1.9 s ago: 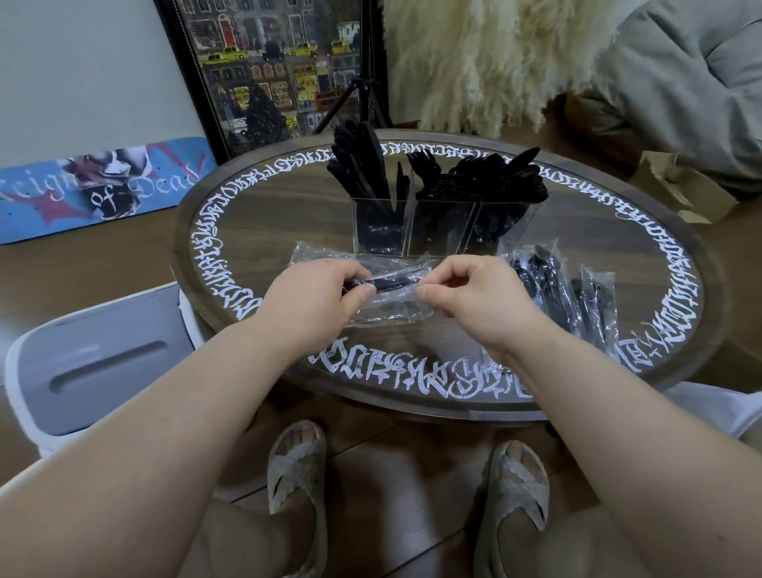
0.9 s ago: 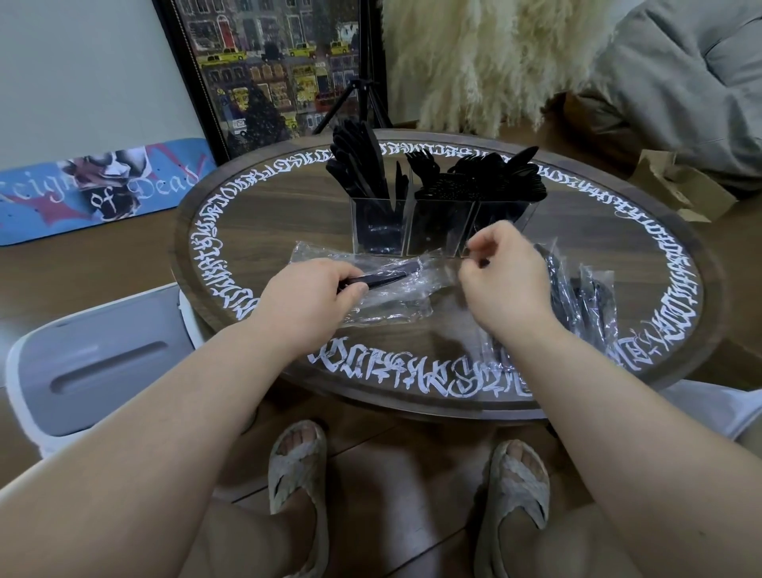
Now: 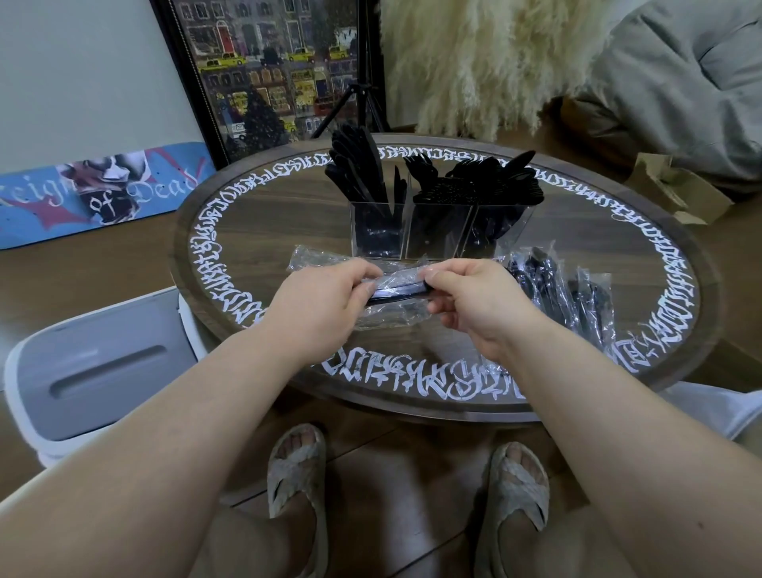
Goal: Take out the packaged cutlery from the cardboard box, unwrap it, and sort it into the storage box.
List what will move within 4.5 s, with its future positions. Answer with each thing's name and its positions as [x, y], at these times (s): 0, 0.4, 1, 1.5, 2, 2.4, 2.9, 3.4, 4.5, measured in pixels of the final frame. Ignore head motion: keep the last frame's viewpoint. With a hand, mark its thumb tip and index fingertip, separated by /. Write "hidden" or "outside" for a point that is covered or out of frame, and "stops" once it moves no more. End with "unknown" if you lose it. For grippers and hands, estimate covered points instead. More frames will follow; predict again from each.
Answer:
clear plastic wrapper: [381, 286] [382, 264] [379, 266] [359, 295] [379, 288] [368, 282] stops
black plastic knife: [379, 290] [385, 270] [389, 269] [420, 276] [494, 230] [428, 274] [432, 291] [422, 287] [345, 112]
black plastic fork: [379, 290] [385, 272] [389, 272] [420, 279] [494, 234] [427, 276] [445, 290] [431, 295] [449, 231]
black plastic spoon: [379, 291] [385, 273] [389, 273] [420, 280] [494, 235] [427, 278] [452, 295] [441, 304] [445, 238]
left hand: [372, 276]/[381, 265] [316, 252]/[316, 234] [313, 254]/[316, 249] [370, 302]/[375, 275] [373, 294]/[364, 288] [401, 240]/[396, 236] [425, 256]/[428, 241] [418, 256]/[425, 244] [332, 50]/[334, 50]
right hand: [425, 275]/[414, 280] [441, 261]/[438, 264] [446, 264]/[451, 263] [466, 260]/[465, 259] [554, 233]/[558, 233] [470, 309]/[474, 301] [444, 260]/[423, 236] [431, 263]/[415, 255] [475, 181]/[461, 178]

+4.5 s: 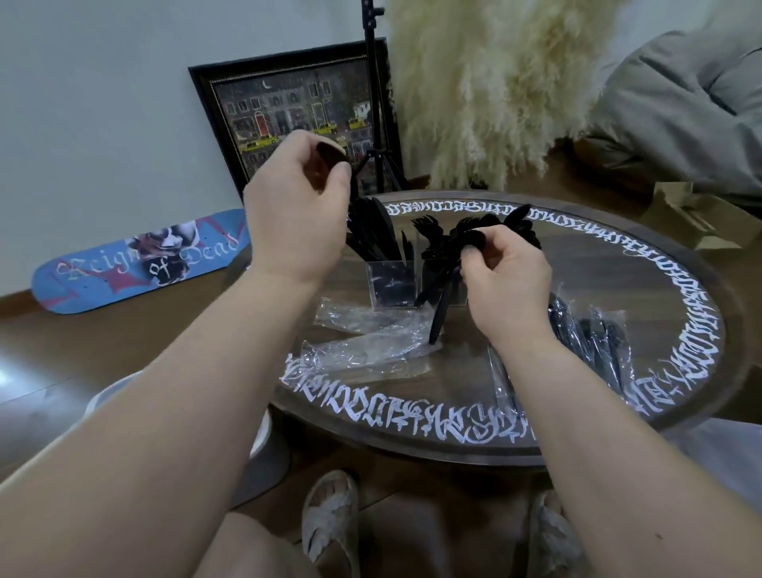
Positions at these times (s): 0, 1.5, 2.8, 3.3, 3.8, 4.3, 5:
black plastic fork: [450, 286] [430, 259] hidden hidden hidden hidden hidden
black plastic spoon: [446, 292] [462, 251] [591, 165] [521, 214] hidden hidden hidden
clear plastic wrapper: [612, 352] [612, 352] [612, 352] [612, 352] [612, 352] [628, 359] [651, 339]
black plastic knife: hidden hidden hidden hidden hidden [619, 358] [635, 338]
black plastic fork: hidden hidden hidden hidden hidden [619, 358] [635, 338]
black plastic spoon: hidden hidden hidden hidden hidden [619, 358] [635, 338]
left hand: [338, 161]/[340, 159] [429, 228]/[433, 222] [504, 266]/[501, 222] [484, 283]/[487, 238] [504, 299]/[506, 254] [557, 406]/[558, 342] [567, 404]/[559, 344]
right hand: [468, 242]/[456, 240] [463, 248]/[448, 239] [673, 117]/[657, 101] [560, 187]/[542, 174] [574, 249]/[560, 213] [618, 366]/[647, 387] [633, 337]/[646, 350]

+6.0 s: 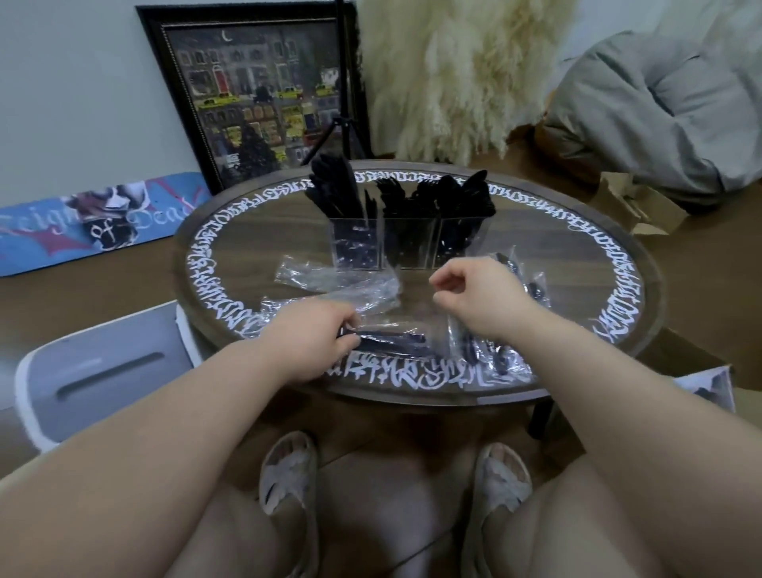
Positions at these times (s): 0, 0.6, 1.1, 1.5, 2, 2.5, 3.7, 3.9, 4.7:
clear plastic wrapper: [375, 340] [349, 328] [356, 345] [360, 346] [362, 345] [365, 340] [361, 306] stops
black plastic knife: [375, 340] [352, 328] [355, 345] [362, 344] [361, 343] [364, 340] [360, 308] stops
black plastic fork: [375, 340] [352, 328] [355, 345] [362, 344] [361, 343] [364, 340] [360, 308] stops
black plastic spoon: [375, 340] [352, 328] [355, 345] [362, 344] [361, 343] [364, 340] [360, 308] stops
left hand: [360, 333]/[356, 323] [341, 326]/[329, 317] [367, 349]/[346, 342] [367, 351]/[366, 334] [367, 343]/[373, 332] [367, 342]/[373, 332] [366, 308]/[364, 299] stops
right hand: [434, 291]/[427, 282] [392, 313]/[388, 316] [412, 323]/[411, 319] [392, 340]/[388, 335] [398, 333]/[397, 336] [407, 324]/[408, 335] [404, 299]/[396, 304] [400, 302]/[392, 298] [389, 295]/[386, 295]

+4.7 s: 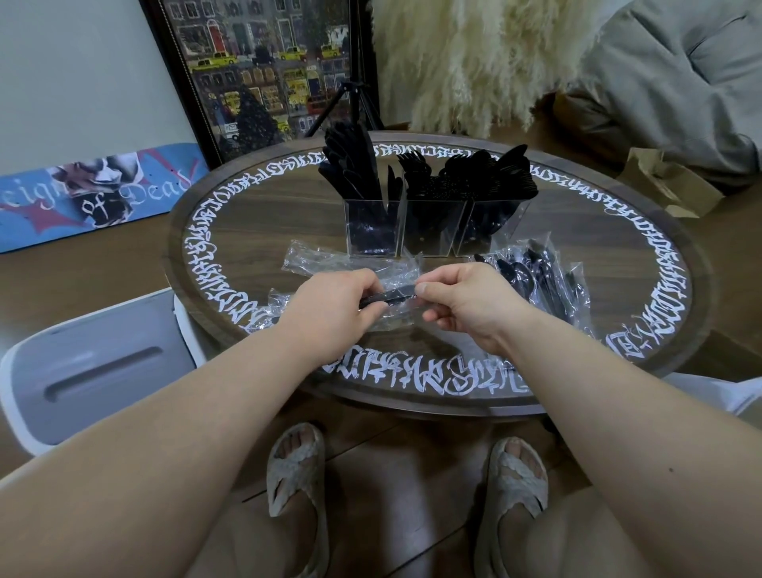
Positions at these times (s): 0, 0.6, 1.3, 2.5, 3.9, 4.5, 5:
clear plastic wrapper: [381, 299] [379, 293] [357, 291] [378, 275] stops
black plastic knife: [377, 299] [383, 290] [419, 287] [428, 269] [387, 235] [375, 160] hidden
black plastic fork: [377, 299] [383, 291] [419, 289] [428, 272] [461, 253] [454, 218] [451, 223]
black plastic spoon: [377, 299] [383, 293] [419, 290] [428, 273] [463, 259] [459, 224] [452, 228]
left hand: [388, 299]/[381, 291] [360, 281]/[375, 264] [309, 294]/[323, 262] [408, 232]/[406, 243] [372, 191]/[397, 201] [369, 124]/[361, 139] [401, 167]/[404, 122]
right hand: [415, 289]/[411, 289] [437, 281]/[434, 280] [472, 277]/[467, 276] [477, 304]/[474, 300] [487, 218]/[476, 220] [478, 185]/[464, 175] [471, 190]/[462, 182]

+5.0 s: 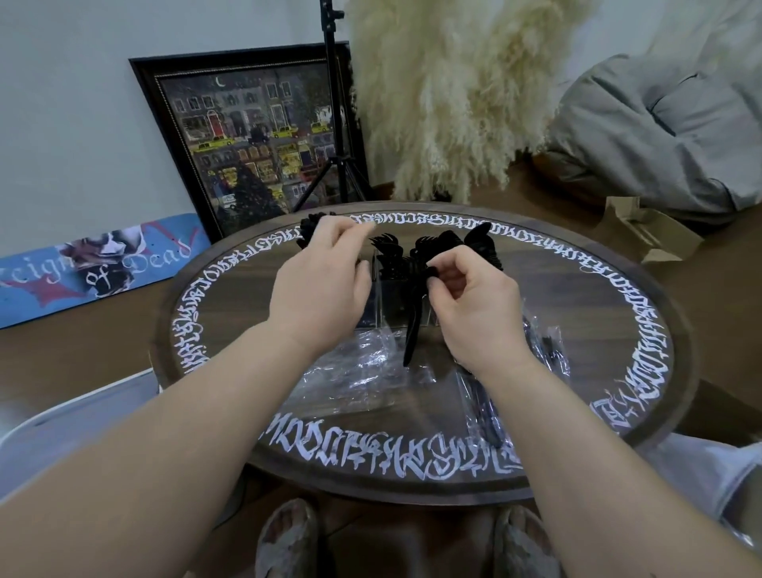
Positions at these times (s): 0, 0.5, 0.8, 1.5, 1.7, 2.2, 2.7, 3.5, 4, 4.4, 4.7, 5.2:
black plastic fork: [416, 310] [372, 238] [405, 227] hidden hidden hidden hidden hidden hidden hidden hidden hidden
black plastic spoon: [417, 315] [428, 310] [438, 310] [523, 247] [527, 210] [476, 250] hidden hidden hidden hidden hidden hidden
clear plastic wrapper: hidden hidden hidden [563, 379] [563, 379] [563, 379] [563, 379] [572, 377] [574, 326] [437, 382] [370, 385] [361, 394]
black plastic cutlery set: hidden hidden hidden [561, 378] [561, 378] [561, 378] [561, 378] [570, 377] [576, 332] [437, 384] [369, 386] [356, 398]
left hand: [366, 259]/[367, 218] [358, 203]/[362, 196] [387, 181]/[391, 180] [450, 285]/[454, 247] [447, 300]/[450, 253] [431, 314]/[437, 270] [477, 379]/[485, 329] [521, 420]/[520, 359] [525, 389]/[516, 338] [425, 368]/[411, 360] [355, 371]/[334, 374] [387, 405]/[362, 386]
right hand: [432, 277]/[422, 273] [449, 262]/[441, 247] [466, 261]/[454, 255] [587, 222]/[577, 220] [599, 179]/[589, 175] [495, 227]/[475, 223] [566, 326]/[565, 316] [564, 368]/[578, 387] [591, 318]/[579, 325] [453, 368]/[455, 362] [441, 365]/[435, 374] [421, 385]/[422, 394]

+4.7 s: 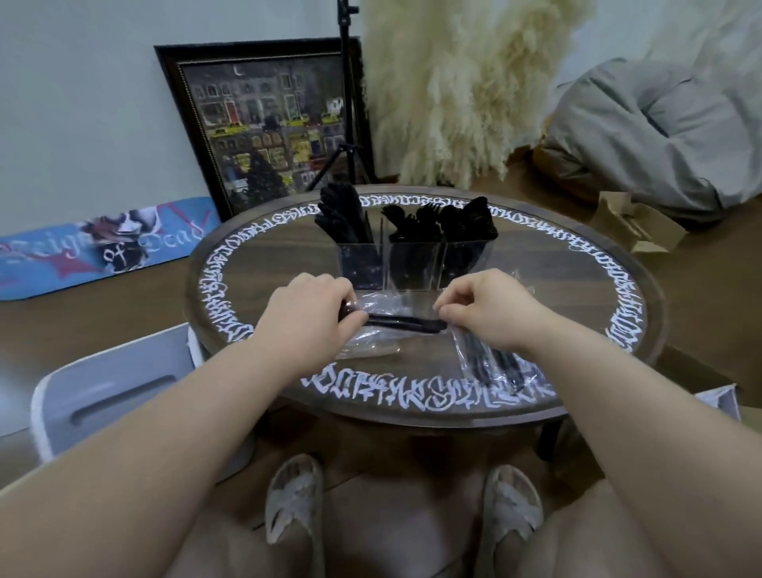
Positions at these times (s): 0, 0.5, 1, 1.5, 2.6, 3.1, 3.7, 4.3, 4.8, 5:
clear plastic wrapper: [381, 319] [372, 332] [367, 321] [364, 315] [374, 313] [371, 311] [377, 309] [347, 302] [359, 318] [369, 312]
black plastic cutlery set: [381, 319] [368, 334] [361, 322] [358, 316] [370, 315] [368, 312] [375, 312] [422, 290] [454, 289] [467, 275]
left hand: [369, 307]/[351, 310] [394, 339]/[372, 328] [369, 323]/[357, 317] [365, 318]/[352, 312] [367, 312]/[359, 312] [362, 310]/[354, 311] [367, 304]/[363, 302] [290, 292]/[298, 284] [373, 339]/[375, 321] [393, 316]/[384, 308]
right hand: [441, 306]/[436, 314] [423, 328]/[424, 332] [405, 324]/[403, 332] [409, 306]/[411, 306] [417, 304]/[411, 309] [419, 306]/[407, 308] [415, 301]/[407, 299] [468, 285]/[464, 283] [501, 283]/[492, 279] [523, 280]/[519, 275]

